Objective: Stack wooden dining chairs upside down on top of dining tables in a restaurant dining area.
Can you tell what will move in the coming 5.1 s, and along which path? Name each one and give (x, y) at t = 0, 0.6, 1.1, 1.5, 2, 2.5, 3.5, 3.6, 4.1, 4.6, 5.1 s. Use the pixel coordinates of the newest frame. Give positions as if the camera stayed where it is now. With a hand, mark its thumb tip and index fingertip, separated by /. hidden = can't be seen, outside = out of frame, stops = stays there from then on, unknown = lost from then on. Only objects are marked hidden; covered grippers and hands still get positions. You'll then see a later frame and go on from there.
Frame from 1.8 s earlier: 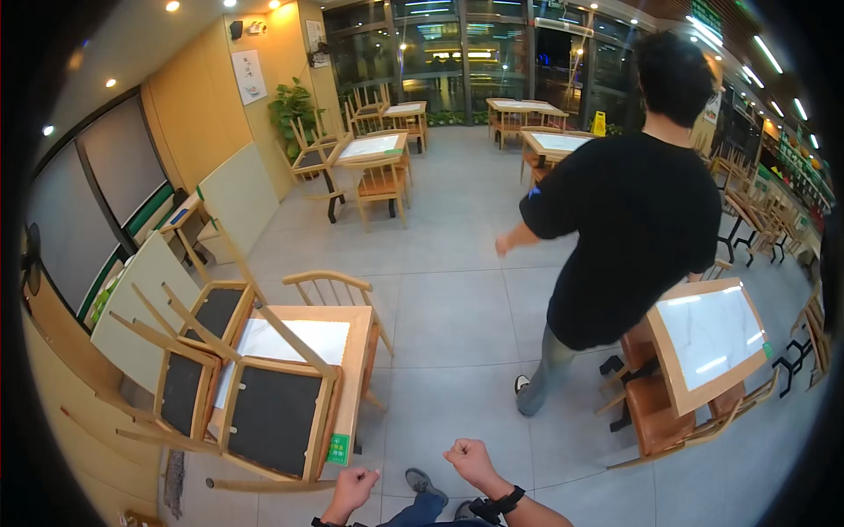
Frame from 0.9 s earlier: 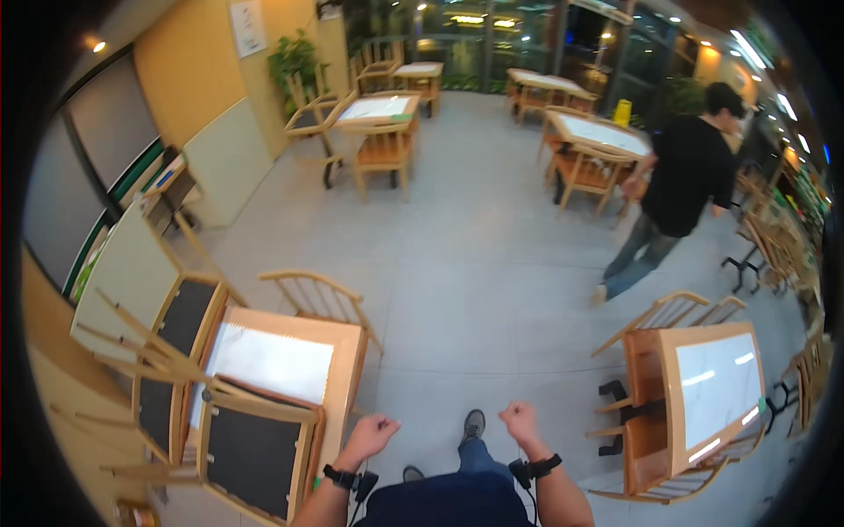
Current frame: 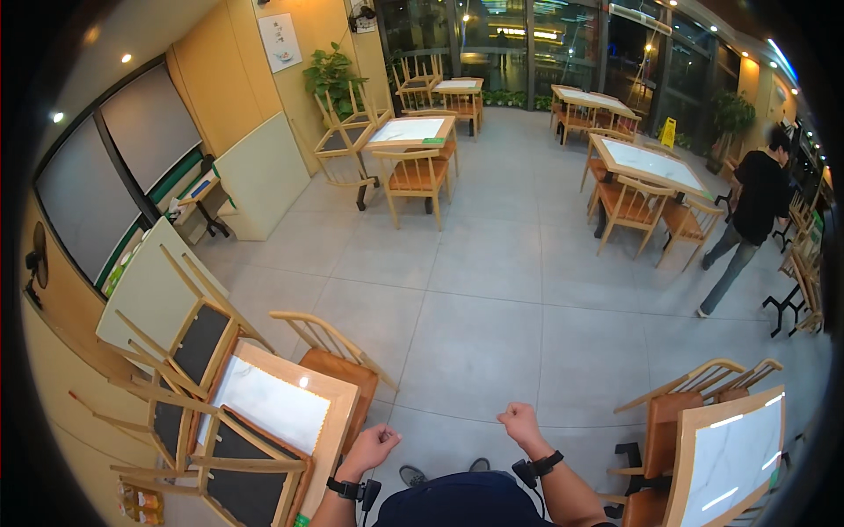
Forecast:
wooden chair with orange seat: (336, 366) (336, 366) (336, 366) (336, 366) (336, 366) (314, 361) (374, 327) (378, 321) (406, 295) (441, 326) (423, 318)
left hand: (400, 438)/(392, 439) (377, 425)/(375, 418) (365, 424)/(352, 405) (356, 400)/(346, 381) (335, 405)/(330, 395) (351, 396)/(345, 397) (345, 322)/(348, 328) (339, 320)/(346, 325) (435, 291)/(443, 294) (401, 383)/(401, 390) (396, 370)/(396, 373)
right hand: (498, 416)/(511, 424) (480, 408)/(482, 399) (454, 405)/(450, 389) (421, 372)/(418, 367) (385, 362)/(390, 360) (352, 367)/(360, 364) (417, 352)/(419, 346) (421, 354)/(423, 347) (472, 303)/(464, 284) (515, 293)/(507, 289) (501, 290)/(501, 283)

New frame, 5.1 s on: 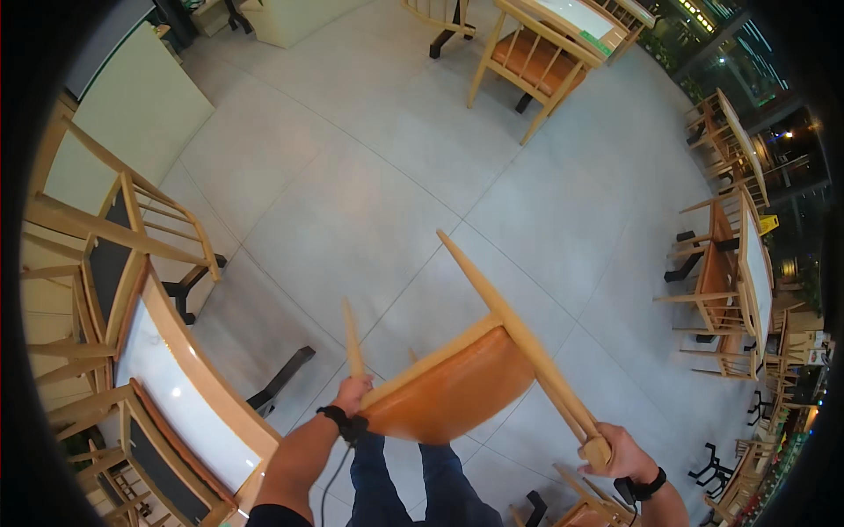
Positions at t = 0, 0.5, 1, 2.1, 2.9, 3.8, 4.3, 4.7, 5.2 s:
wooden chair with orange seat: (448, 382) (458, 355) (285, 455) (176, 425) (182, 419) (182, 417) (184, 415) (184, 414) (191, 403)
left hand: (372, 375)/(370, 377) (296, 485)/(277, 484) outside outside outside/(194, 526) (220, 526)/(213, 524) outside/(216, 522) outside/(215, 522) outside/(202, 523)
right hand: (581, 473)/(590, 447) (729, 329)/(676, 310) (539, 409)/(546, 407) (269, 405)/(276, 410) (279, 392)/(283, 394) (272, 393)/(281, 389) (284, 388)/(291, 393) (289, 382)/(296, 383) (435, 439)/(441, 436)

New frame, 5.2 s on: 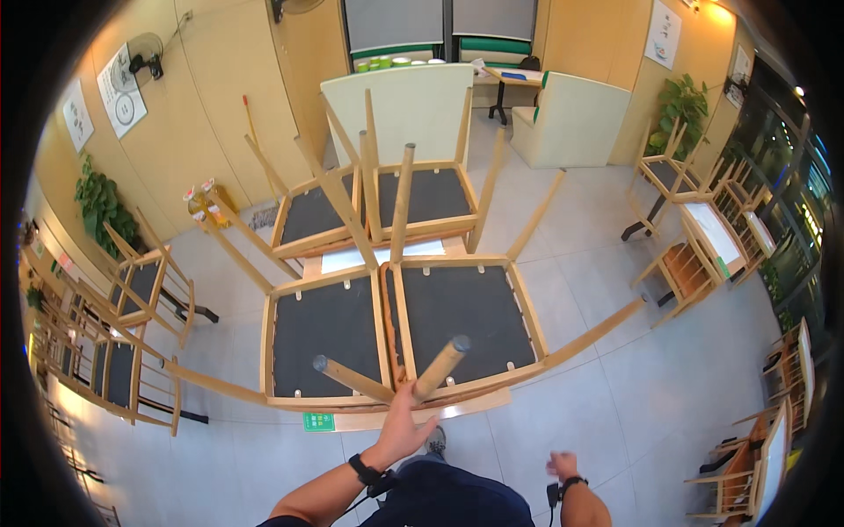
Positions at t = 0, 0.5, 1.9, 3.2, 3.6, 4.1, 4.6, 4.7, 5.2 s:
left hand: (435, 416)/(414, 383) (389, 490)/(385, 485) (275, 437)/(277, 438) (224, 278)/(228, 279) (263, 216)/(269, 216) (319, 183)/(327, 185) (331, 172)/(335, 173) (333, 166)/(338, 167) (359, 152)/(375, 148)
right hand: (551, 453)/(551, 456) (539, 523)/(537, 523) (384, 476)/(384, 479) (257, 302)/(268, 300) (286, 254)/(293, 253) (313, 234)/(319, 242) (341, 242)/(343, 249) (340, 252)/(343, 258) (366, 219)/(385, 227)

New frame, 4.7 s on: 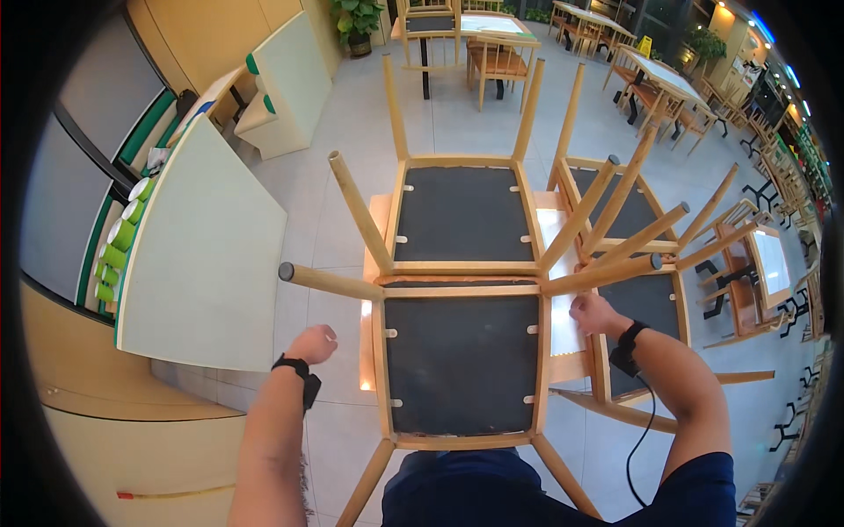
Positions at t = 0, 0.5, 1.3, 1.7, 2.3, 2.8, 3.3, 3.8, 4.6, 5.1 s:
wooden chair with black underside: (462, 362) (462, 362) (462, 362) (462, 362) (462, 362) (462, 362) (457, 357) (470, 352) stops
left hand: (332, 345)/(330, 339) (363, 273)/(357, 244) (388, 255)/(388, 241) (384, 249)/(386, 233) (384, 246)/(385, 231) (373, 252)/(376, 230) (371, 294)/(364, 289) (375, 284)/(369, 291) (380, 278)/(374, 283) (346, 344)/(341, 315)
right hand: (574, 306)/(573, 306) (559, 256)/(569, 234) (557, 213)/(561, 213) (557, 220)/(559, 220) (555, 221)/(560, 220) (557, 228)/(561, 222) (554, 278)/(555, 279) (576, 260)/(574, 265) (558, 255)/(560, 259) (564, 269)/(571, 259)

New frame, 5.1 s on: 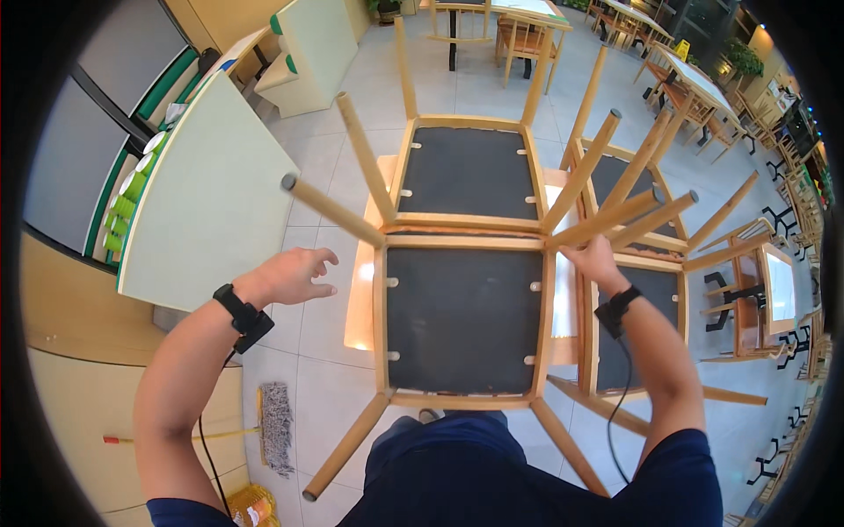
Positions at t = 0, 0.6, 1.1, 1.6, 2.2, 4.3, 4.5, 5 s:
left hand: (333, 291)/(333, 263) (373, 419)/(361, 387) (383, 404)/(375, 396) (385, 399)/(375, 390) (460, 458)/(451, 448) (649, 195)/(646, 197) (637, 145)/(633, 147) (590, 113)/(589, 116)
right hand: (565, 248)/(575, 239) (633, 350)/(641, 321) (539, 440)/(556, 428) (538, 412)/(546, 406) (593, 442)/(595, 435) (710, 225)/(710, 229) (696, 201)/(696, 205) (636, 104)/(637, 108)

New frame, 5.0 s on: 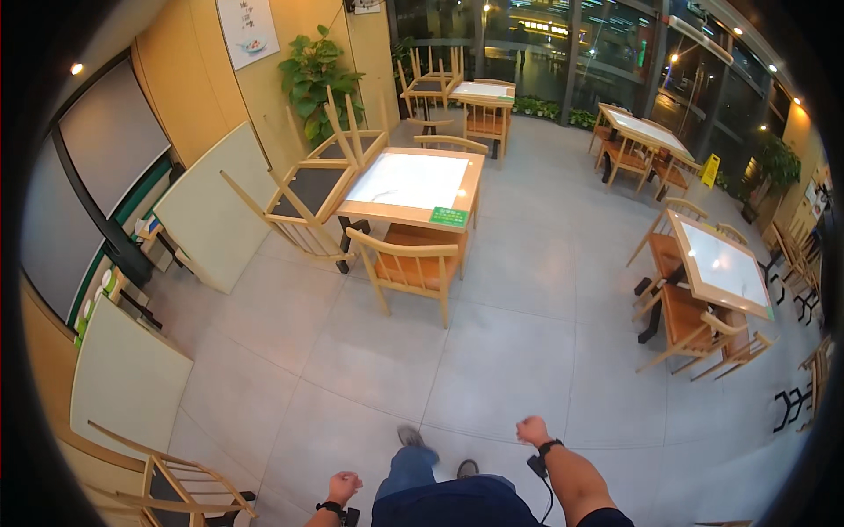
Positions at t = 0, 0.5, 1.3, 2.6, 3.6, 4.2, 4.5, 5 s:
wooden chair with orange seat: (415, 261) (415, 261) (413, 270) (409, 319) (447, 319) (482, 197) (440, 178) (417, 203)
left hand: (358, 476)/(360, 476) (360, 340)/(358, 340) (412, 273)/(411, 271) (366, 372)/(365, 364) (371, 320)/(364, 321) (374, 264)/(378, 272) (378, 239)/(393, 250) (365, 229)/(375, 234)
right hand: (520, 427)/(520, 433) (497, 348)/(497, 354) (444, 295)/(442, 286) (378, 382)/(383, 381) (535, 370)/(532, 379) (511, 127)/(512, 132) (393, 126)/(396, 128) (339, 185)/(342, 182)

